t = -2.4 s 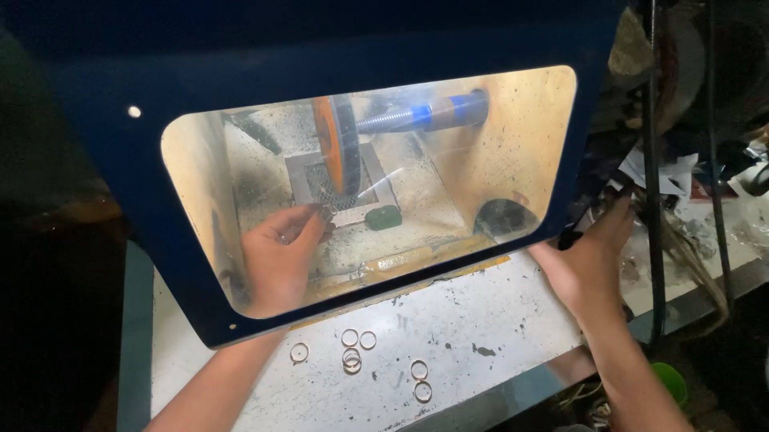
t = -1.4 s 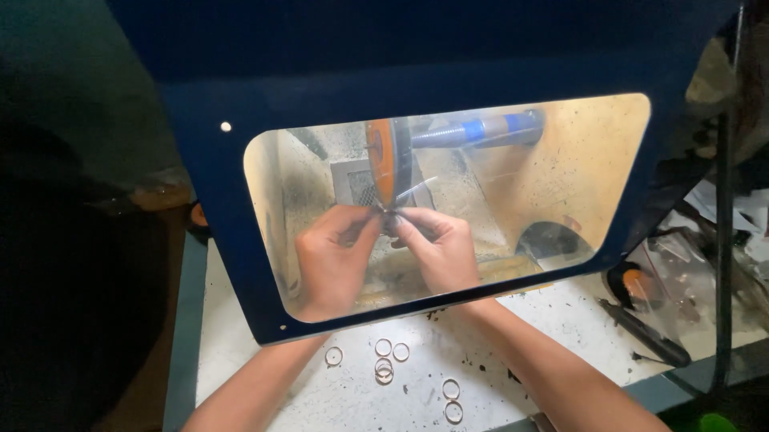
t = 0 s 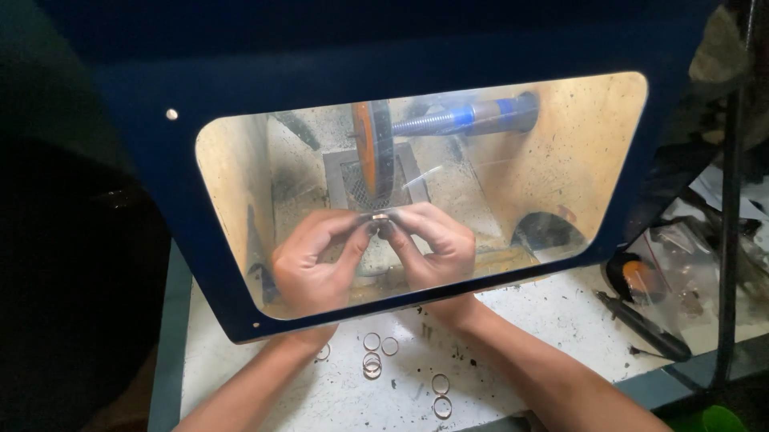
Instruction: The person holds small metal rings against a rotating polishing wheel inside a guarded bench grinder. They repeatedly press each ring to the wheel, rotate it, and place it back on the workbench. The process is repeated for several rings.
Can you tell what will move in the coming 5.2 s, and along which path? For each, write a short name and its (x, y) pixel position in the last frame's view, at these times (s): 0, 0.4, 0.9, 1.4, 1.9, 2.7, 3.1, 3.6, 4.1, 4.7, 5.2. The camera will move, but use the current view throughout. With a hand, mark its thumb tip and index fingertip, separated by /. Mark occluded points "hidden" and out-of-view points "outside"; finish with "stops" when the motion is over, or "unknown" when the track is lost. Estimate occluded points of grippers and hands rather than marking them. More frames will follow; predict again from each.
left hand: (375, 223)/(368, 217) (378, 225)/(369, 215) (367, 207)/(333, 211) (369, 208)/(335, 215) (364, 207)/(330, 221) (376, 225)/(346, 247) (371, 219)/(339, 229) (366, 209)/(337, 218) (364, 207)/(335, 218) (376, 226)/(352, 234) (376, 229)/(359, 243)

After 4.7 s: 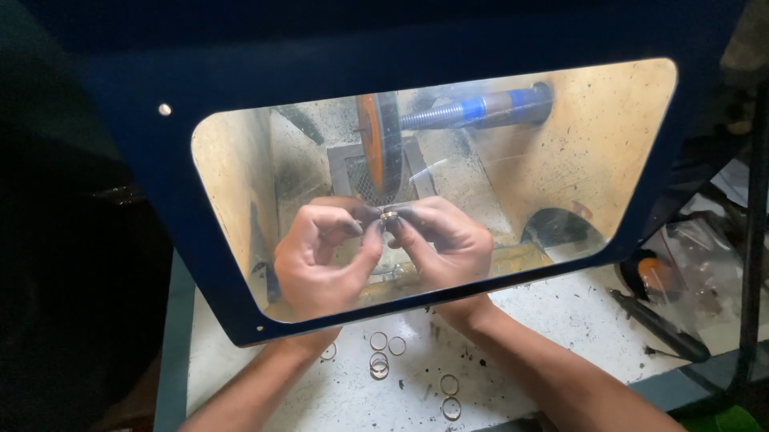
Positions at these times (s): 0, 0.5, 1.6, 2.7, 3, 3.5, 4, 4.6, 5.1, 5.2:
small metal ring: (388, 216) (390, 223) (378, 206) (386, 203) (380, 204) (392, 214) (387, 210) (377, 212) (384, 232) (386, 232)
left hand: (384, 223)/(359, 232) (385, 226)/(367, 241) (371, 205)/(346, 205) (377, 208)/(352, 205) (377, 208)/(350, 200) (383, 218)/(383, 214) (387, 213)/(387, 204) (372, 205)/(383, 204) (372, 227)/(390, 236) (376, 227)/(392, 236)
right hand: (391, 219)/(386, 209) (389, 218)/(389, 212) (382, 208)/(380, 201) (387, 207)/(387, 198) (387, 207)/(389, 200) (392, 213)/(395, 202) (392, 211)/(393, 198) (379, 215)/(368, 198) (384, 242)/(379, 224) (385, 241)/(380, 223)

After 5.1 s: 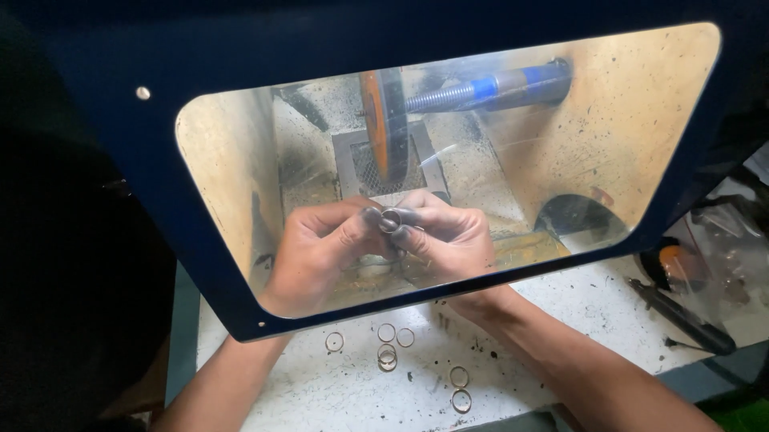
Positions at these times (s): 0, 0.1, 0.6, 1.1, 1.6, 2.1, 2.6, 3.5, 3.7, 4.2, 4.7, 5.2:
small metal ring: (389, 221) (392, 220) (392, 198) (380, 213) (388, 200) (384, 201) (387, 209) (372, 199) (387, 220) (391, 196) (383, 201) (395, 203)
left hand: (377, 215)/(395, 224) (380, 215)/(398, 224) (385, 197)/(395, 208) (384, 220)/(385, 215) (383, 208)/(386, 200) (374, 197)/(389, 201) (385, 209)/(379, 201) (378, 207)/(366, 175) (391, 228)/(384, 197) (386, 203)/(381, 189) (379, 196)/(369, 179) (392, 213)/(377, 212)
right hand: (389, 231)/(384, 212) (390, 229)/(385, 211) (401, 195)/(381, 192) (388, 216)/(383, 211) (399, 201)/(388, 194) (382, 201)/(374, 189) (393, 206)/(393, 204) (378, 219)/(371, 199) (389, 229)/(388, 208) (401, 199)/(386, 189) (382, 211)/(373, 190) (401, 205)/(384, 201)

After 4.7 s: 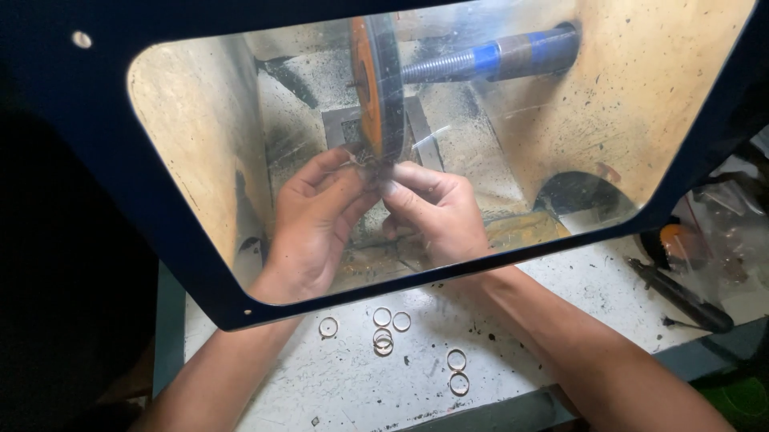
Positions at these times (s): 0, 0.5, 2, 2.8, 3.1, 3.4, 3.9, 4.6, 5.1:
small metal ring: (377, 178) (386, 180) (374, 174) (440, 338) (456, 347) (451, 342) stops
small metal ring: (401, 322) (401, 322) (401, 322) (401, 322) (401, 322) (401, 322) (401, 322) (384, 187) (376, 174)
left hand: (373, 173)/(361, 156) (387, 192)/(371, 191) (366, 161)/(356, 155) (385, 215)/(375, 202) (381, 214)/(377, 209) (381, 209)/(370, 197) (377, 203)/(370, 194) (382, 196)/(377, 183) (383, 174)/(378, 160)
right hand: (376, 189)/(366, 167) (396, 183)/(378, 179) (369, 189)/(362, 171) (448, 322)/(436, 324) (507, 335)/(459, 337) (453, 322)/(438, 315) (424, 317)/(406, 307) (390, 185)/(396, 164) (376, 186)/(370, 162)

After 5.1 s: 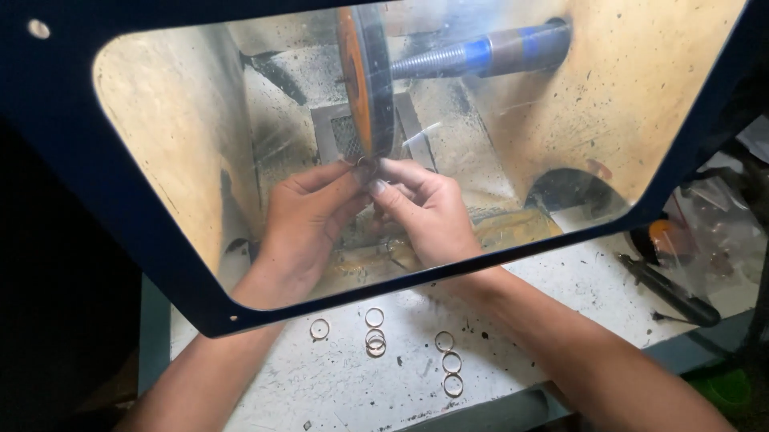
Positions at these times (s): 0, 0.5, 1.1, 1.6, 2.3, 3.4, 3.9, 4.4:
small metal ring: (367, 172) (367, 168) (374, 192) (370, 172) (365, 187) (370, 178) (368, 169) (372, 176)
left hand: (374, 172)/(368, 158) (369, 163)/(366, 151) (373, 204)/(361, 175) (367, 170)/(359, 170) (354, 194)/(346, 195) (360, 189)/(354, 187) (364, 171)/(352, 159) (367, 179)/(361, 175)
right hand: (366, 184)/(361, 160) (367, 179)/(356, 161) (372, 212)/(363, 185) (384, 172)/(371, 156) (385, 193)/(377, 177) (384, 184)/(371, 185) (368, 172)/(360, 157) (380, 180)/(369, 173)

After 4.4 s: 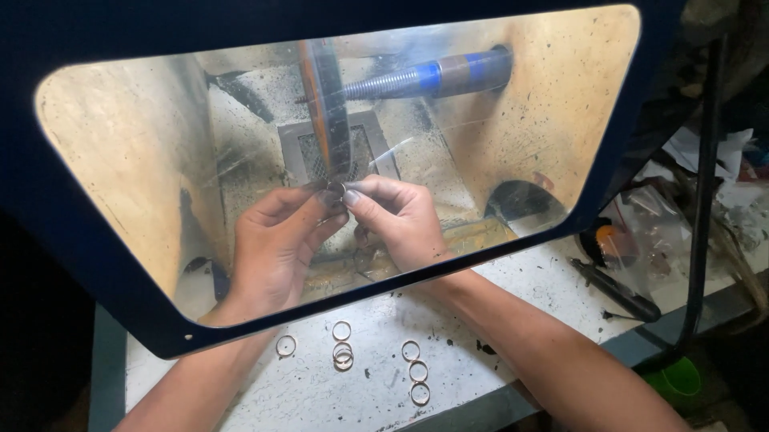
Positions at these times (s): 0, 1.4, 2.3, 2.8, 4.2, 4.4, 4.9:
small metal ring: (336, 193) (339, 187) (341, 211) (339, 200) (321, 188) (332, 203) (342, 208)
left hand: (331, 197)/(325, 193) (335, 188)/(322, 177) (339, 225)/(322, 192) (338, 204)/(324, 190) (316, 195)/(293, 172) (329, 213)/(309, 173) (331, 222)/(325, 192)
right hand: (343, 197)/(333, 191) (343, 188)/(335, 182) (341, 223)/(337, 205) (346, 208)/(335, 197) (320, 203)/(316, 193) (330, 214)/(327, 194) (345, 221)/(341, 202)

